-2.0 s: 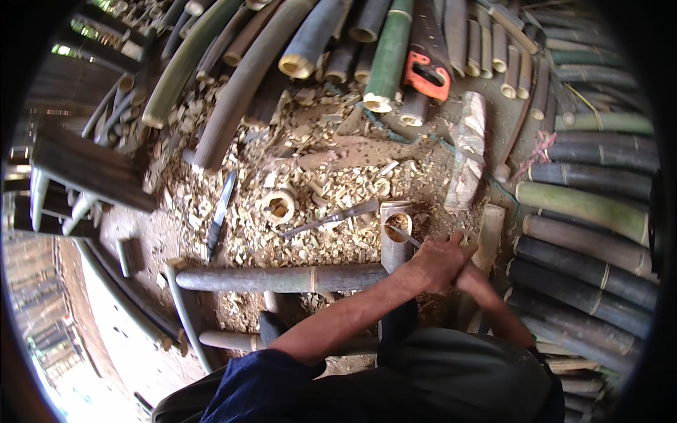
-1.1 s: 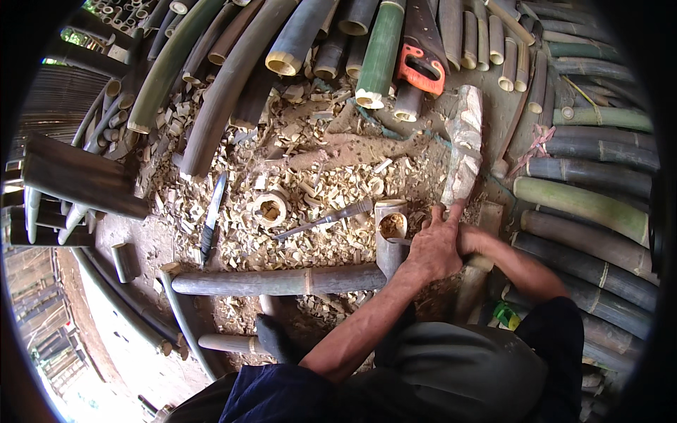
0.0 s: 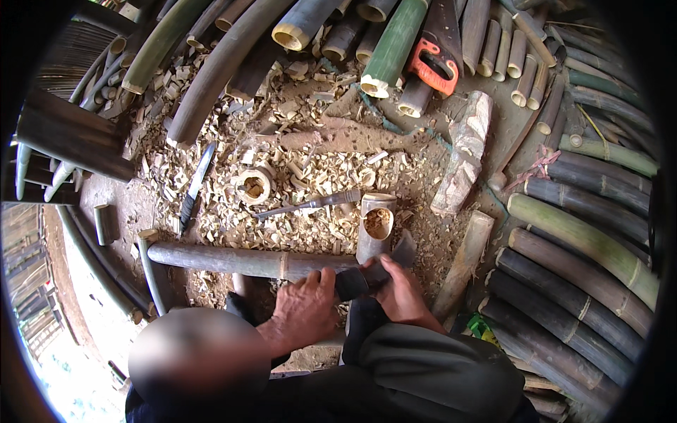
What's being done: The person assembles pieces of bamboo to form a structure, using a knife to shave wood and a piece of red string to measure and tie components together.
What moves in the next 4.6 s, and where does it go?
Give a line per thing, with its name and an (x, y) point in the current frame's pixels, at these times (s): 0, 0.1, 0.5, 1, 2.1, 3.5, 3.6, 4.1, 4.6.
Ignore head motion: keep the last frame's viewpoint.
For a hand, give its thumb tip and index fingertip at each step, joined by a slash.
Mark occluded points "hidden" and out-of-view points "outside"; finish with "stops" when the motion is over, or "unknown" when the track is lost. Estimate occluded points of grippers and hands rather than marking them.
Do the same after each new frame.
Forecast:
curved carving knife with black-wrapped handle: (368, 276) (365, 267) (376, 273) (400, 278) (347, 255) (417, 279) (426, 266) (404, 224) (412, 248)
left hand: (329, 309)/(324, 278) (322, 291)/(317, 270) (349, 310)/(327, 288) (403, 315)/(370, 300) (308, 266)/(304, 254) (364, 323)/(360, 299) (405, 311)/(427, 287) (425, 226)/(445, 176) (311, 205)/(313, 180)
right hand: (387, 258)/(369, 262) (378, 249)/(360, 256) (378, 252)/(363, 264) (392, 249)/(389, 268) (352, 232)/(340, 240) (375, 278)/(363, 274) (394, 274)/(386, 273) (417, 204)/(420, 202) (420, 250)/(429, 249)

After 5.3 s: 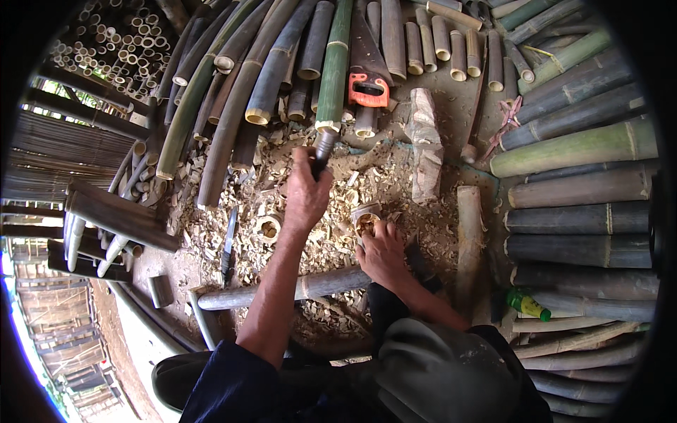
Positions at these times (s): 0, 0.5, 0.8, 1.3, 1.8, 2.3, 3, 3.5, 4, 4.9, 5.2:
metal chisel: (322, 157) (420, 236) (415, 236) (404, 236) (397, 246) (402, 246) (416, 243) (408, 238) (398, 232) (406, 198) (389, 213)
pale wooden club mallet: (470, 245) (467, 245) (477, 245) (467, 240) (482, 239) (478, 250) (486, 244) (488, 242) (465, 232) (479, 202) (445, 195)
left hand: (325, 168)/(313, 152) (439, 243)/(434, 232) (434, 242)/(426, 234) (425, 242)/(419, 233) (411, 257)/(417, 238) (420, 257)/(420, 241) (435, 256)/(433, 242) (427, 250)/(428, 236) (417, 237)/(417, 226) (429, 204)/(411, 208) (410, 225)/(403, 225)
right hand: (361, 243)/(365, 231) (454, 272)/(481, 257) (461, 275)/(479, 253) (460, 290)/(487, 243) (454, 299)/(495, 253) (461, 295)/(495, 262) (466, 290)/(498, 260) (468, 290)/(499, 258) (451, 287)/(484, 239) (456, 251)/(493, 209) (447, 250)/(479, 187)

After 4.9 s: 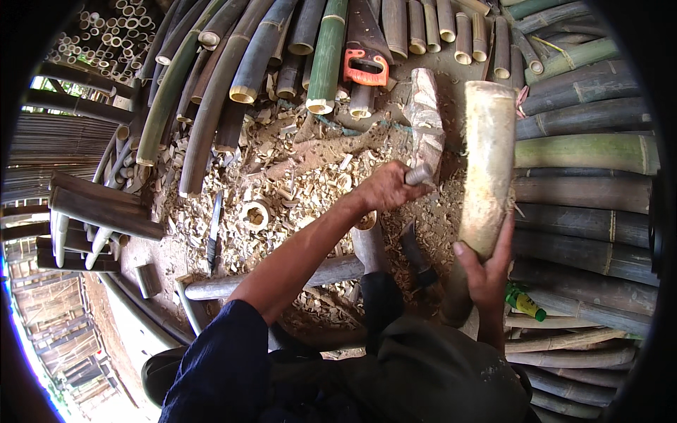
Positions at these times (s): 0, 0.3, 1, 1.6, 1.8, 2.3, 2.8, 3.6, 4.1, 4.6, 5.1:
metal chisel: (402, 185) (384, 201) (313, 206) (298, 186) (294, 180) (286, 170) (284, 185) stops
pale wooden club mallet: (483, 196) (449, 187) (390, 192) (313, 204) (332, 204) (467, 196) (469, 206) (462, 225) stops
long straight machete: (214, 228) (214, 228) (214, 228) (214, 228) (214, 228) (214, 228) (214, 228) (214, 228) (198, 253) (187, 324) (187, 324)
ladder-like bamboo frame: (312, 274) (312, 274) (312, 274) (312, 274) (312, 274) (312, 274) (312, 274) (312, 274) (312, 274) (257, 274) (250, 261)
left hand: (427, 192)/(407, 196) (405, 215)/(398, 214) (327, 179)/(332, 183) (344, 191)/(341, 179) (379, 199)/(372, 180) (294, 175)/(285, 166) (374, 199)/(367, 191) (371, 191)/(369, 187) (214, 251)/(205, 243) (247, 307)/(242, 327) (240, 298)/(248, 303)
right hand: (456, 248)/(497, 204) (448, 249)/(487, 182) (418, 260)/(427, 179) (374, 225)/(291, 190) (394, 243)/(334, 179) (449, 223)/(474, 205) (469, 221)/(484, 195) (478, 286)/(481, 259) (424, 338)/(431, 322) (385, 354)/(390, 340) (386, 351)/(390, 338)

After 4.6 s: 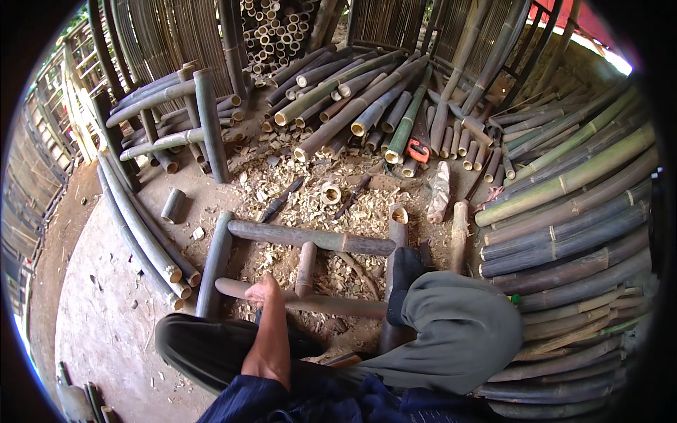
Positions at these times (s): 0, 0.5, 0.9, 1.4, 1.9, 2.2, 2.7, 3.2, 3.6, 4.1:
long straight machete: (280, 200) (280, 200) (280, 200) (295, 187) (320, 170) (415, 203) (406, 255) (423, 257) (409, 254) (409, 254)
ladder-like bamboo frame: (311, 238) (318, 221) (316, 210) (316, 210) (316, 210) (316, 210) (313, 199) (325, 204) (314, 205) (314, 209)
left hand: (267, 275)/(249, 293) (272, 261)/(268, 275) (285, 234)/(265, 233) (276, 207)/(267, 203) (292, 188)/(293, 187) (367, 219)/(360, 210) (298, 250)/(294, 258) (295, 247)/(287, 249) (337, 249)/(326, 235) (338, 253)/(333, 246)
right hand: (385, 351)/(390, 340) (386, 349)/(390, 339) (436, 313)/(437, 306) (425, 292)/(438, 286) (416, 268)/(433, 254) (384, 247)/(388, 237) (403, 292)/(402, 288) (415, 276)/(426, 277) (469, 217)/(471, 219) (472, 202)/(474, 206)

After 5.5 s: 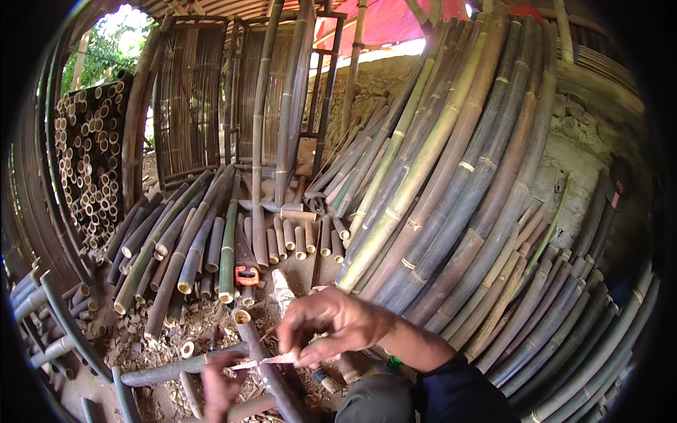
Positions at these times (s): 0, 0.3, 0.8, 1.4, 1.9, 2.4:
red string: (259, 362) (185, 376) (177, 378) (278, 411) outside outside
left hand: (243, 375)/(241, 357) (67, 347)/(54, 334) (111, 420)/(87, 387) outside outside outside
right hand: (312, 365)/(289, 353) (300, 352)/(281, 344) (277, 337)/(277, 338) (280, 363)/(284, 365) (274, 374)/(275, 371) (272, 367)/(274, 366)

